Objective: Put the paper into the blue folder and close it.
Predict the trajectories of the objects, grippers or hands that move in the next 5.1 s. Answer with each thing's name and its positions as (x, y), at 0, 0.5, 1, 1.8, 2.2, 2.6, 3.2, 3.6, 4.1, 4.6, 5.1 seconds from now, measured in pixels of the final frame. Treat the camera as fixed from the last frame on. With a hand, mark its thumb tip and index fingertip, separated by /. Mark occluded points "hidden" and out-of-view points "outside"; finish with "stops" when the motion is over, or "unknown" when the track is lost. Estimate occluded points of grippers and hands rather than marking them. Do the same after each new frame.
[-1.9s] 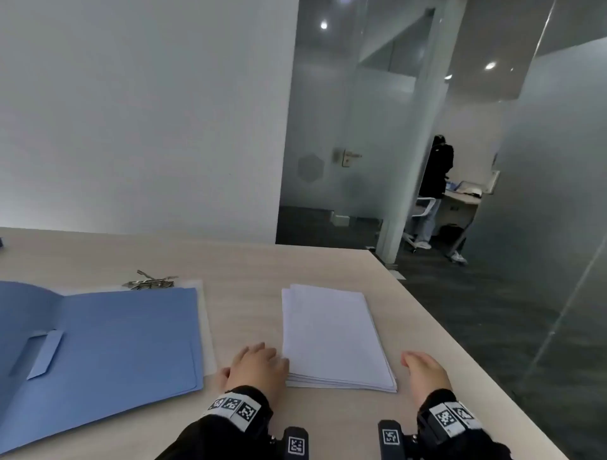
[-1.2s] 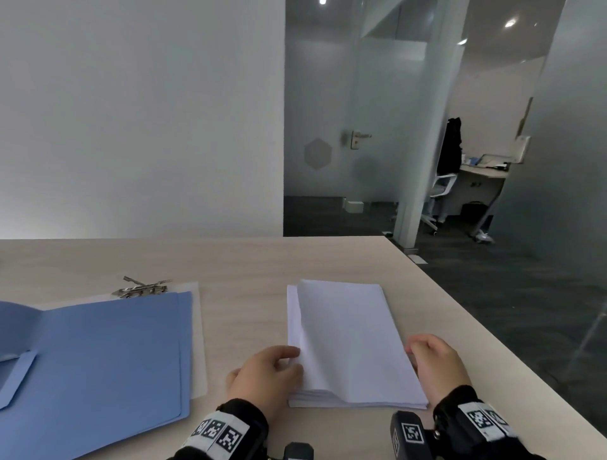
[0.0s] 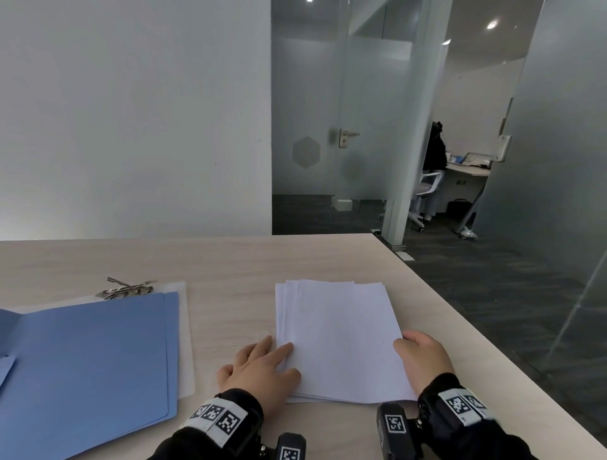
sheaf of white paper: (345, 341) (343, 341) (343, 342) (347, 340) (346, 325) (321, 325) (308, 372) (261, 349) (123, 360) (69, 366) (66, 362)
blue folder: (64, 375) (64, 375) (64, 375) (64, 375) (64, 375) (64, 375) (64, 375) (64, 375) (64, 375) (64, 375) (34, 376)
left hand: (294, 371)/(292, 338) (293, 369)/(294, 340) (291, 371)/(291, 342) (291, 368)/(290, 339) (273, 324)/(285, 314) (228, 335)/(245, 337) (227, 388)/(244, 372) (182, 379)/(201, 376) outside outside outside
right hand: (400, 345)/(393, 342) (399, 347)/(393, 347) (402, 349)/(395, 345) (395, 347)/(388, 352) (405, 352)/(390, 344) (362, 359)/(349, 341) (353, 379)/(341, 367) (317, 372)/(305, 357) (183, 370)/(170, 366) (126, 370)/(119, 369) (123, 369)/(112, 364)

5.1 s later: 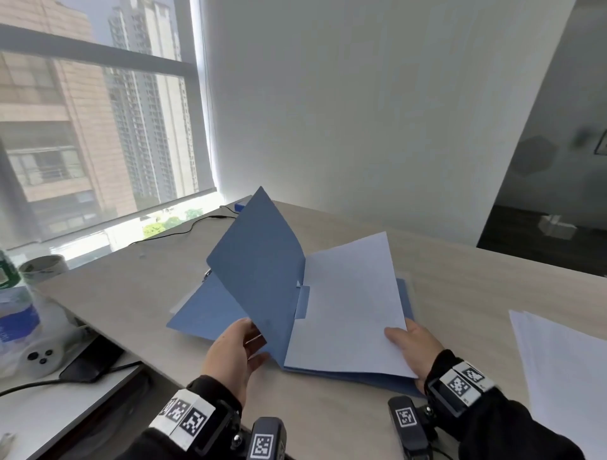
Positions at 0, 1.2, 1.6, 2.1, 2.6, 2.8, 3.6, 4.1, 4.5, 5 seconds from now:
blue folder: (283, 299) (362, 310) (407, 297) (437, 304) (455, 317) (475, 326) (467, 347) (451, 349) (486, 295) (463, 275)
left hand: (254, 325)/(271, 320) (323, 342)/(327, 308) (378, 335)/(379, 301) (413, 340)/(415, 312) (425, 351)/(427, 320) (441, 359)/(442, 330) (404, 312)/(400, 334) (406, 326)/(411, 322) (397, 325)/(402, 326) (395, 331)/(405, 332)
right hand: (386, 332)/(378, 324) (442, 332)/(436, 328) (502, 368)/(498, 329) (557, 389)/(568, 344) (596, 391)/(572, 360) (590, 409)/(568, 378) outside/(593, 385) (573, 400)/(557, 375) (550, 339)/(545, 327) (508, 294)/(495, 302)

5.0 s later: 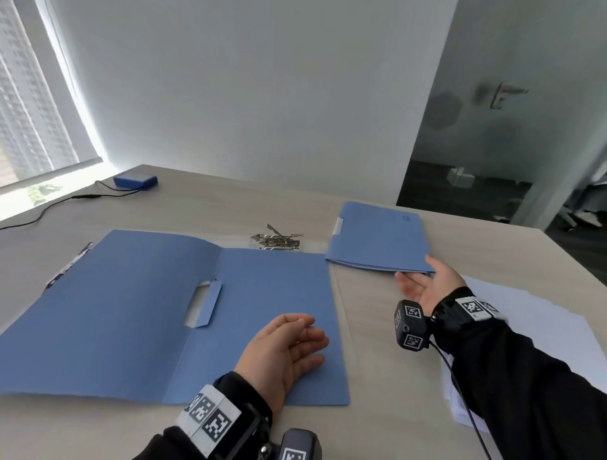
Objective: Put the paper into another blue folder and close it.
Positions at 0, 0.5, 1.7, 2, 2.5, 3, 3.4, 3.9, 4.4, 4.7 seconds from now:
blue folder: (381, 238) (407, 244) stops
sheaf of white paper: (536, 332) (536, 332) (548, 386) (560, 384) (560, 412) outside outside outside (443, 333) (329, 305)
left hand: (303, 323)/(314, 323) (363, 344)/(380, 347) (498, 397)/(480, 348) (499, 390)/(477, 348) (485, 382)/(461, 344) (546, 339)/(564, 330) (560, 385)/(587, 381) (573, 415)/(587, 412) (385, 349)/(392, 347) (187, 373)/(196, 363)
right hand: (423, 255)/(411, 264) (541, 332)/(525, 328) outside outside outside outside outside outside (549, 418)/(530, 412) (391, 352)/(384, 355)

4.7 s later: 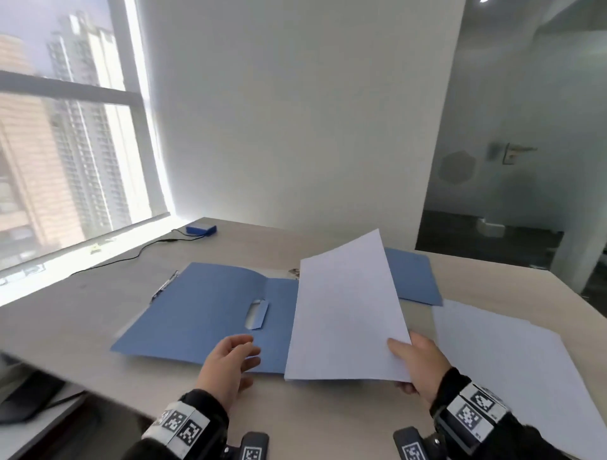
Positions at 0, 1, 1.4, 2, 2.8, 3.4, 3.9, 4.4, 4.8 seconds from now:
sheaf of white paper: (345, 313) (293, 316) (332, 361) hidden hidden hidden hidden hidden hidden
blue folder: (237, 318) (233, 299) (298, 326) (342, 317) (396, 341) (397, 348) (365, 329) (369, 335) (367, 327)
left hand: (250, 346)/(255, 341) (228, 328)/(241, 329) (253, 356)/(255, 328) (298, 349)/(292, 320) (334, 320)/(326, 334) (332, 332)/(317, 343) (310, 312)/(317, 306) (295, 318)/(292, 331) (300, 305)/(313, 309)
right hand: (389, 342)/(384, 344) (325, 336)/(322, 338) (340, 339)/(332, 346) (398, 345)/(384, 336) (488, 371)/(468, 351) (485, 360)/(465, 343) (437, 349)/(420, 334) (442, 340)/(424, 325) (439, 342)/(422, 323)

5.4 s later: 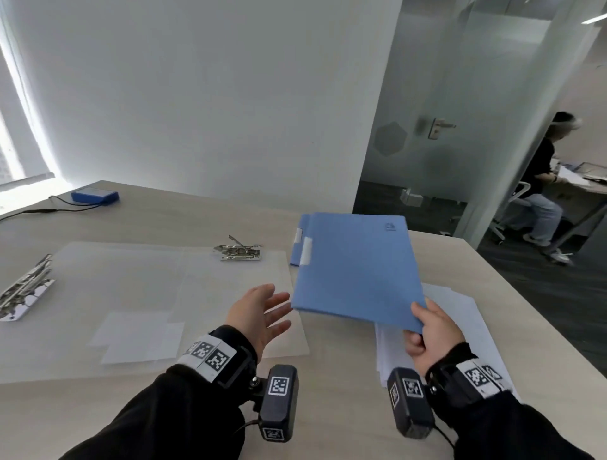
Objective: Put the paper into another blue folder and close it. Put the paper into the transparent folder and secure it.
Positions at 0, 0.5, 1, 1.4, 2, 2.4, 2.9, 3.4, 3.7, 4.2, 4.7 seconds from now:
blue folder: (358, 269) (343, 241) (343, 249) stops
sheaf of white paper: (460, 327) (460, 327) (460, 327) (460, 327) (460, 327) (513, 367) (516, 369) (525, 370) (591, 372) outside (600, 409)
left hand: (274, 287)/(279, 286) (289, 298)/(294, 299) (287, 302)/(295, 301) (366, 331)/(383, 325) (408, 357)/(396, 327) (413, 362)/(401, 327) (415, 363)/(396, 327) (414, 360)/(388, 322) (410, 330)/(385, 302) (437, 318)/(448, 329) (440, 332)/(446, 342)
right hand: (411, 305)/(404, 297) (382, 256)/(378, 251) (399, 268)/(397, 270) (531, 351)/(519, 349) (535, 385)/(523, 379) (522, 375)/(514, 382) (516, 379)/(512, 383) (530, 385)/(522, 383) (572, 389)/(564, 388) (588, 400)/(558, 377) (566, 395)/(550, 375)

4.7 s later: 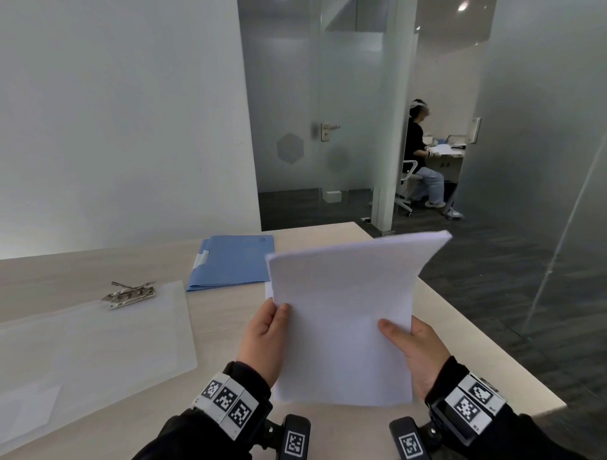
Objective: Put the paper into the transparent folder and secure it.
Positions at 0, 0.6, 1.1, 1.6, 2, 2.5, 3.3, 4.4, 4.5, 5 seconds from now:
sheaf of white paper: (345, 322) (242, 319) (176, 307) (117, 324) (20, 424) (10, 446) (10, 455) outside outside outside
transparent folder with metal clips: (85, 353) (85, 353) (45, 387) (80, 436) (138, 338) (130, 347) (131, 352) stops
left hand: (285, 307)/(294, 313) (166, 326)/(184, 331) (44, 431)/(55, 399) outside outside outside outside outside outside outside
right hand: (381, 321)/(373, 311) (287, 333)/(275, 326) (201, 326)/(194, 322) (143, 339)/(135, 337) (64, 401)/(49, 401) (51, 411)/(39, 415) (90, 405)/(76, 397) (94, 411)/(65, 398) (94, 413)/(64, 399) (76, 398)/(77, 390)

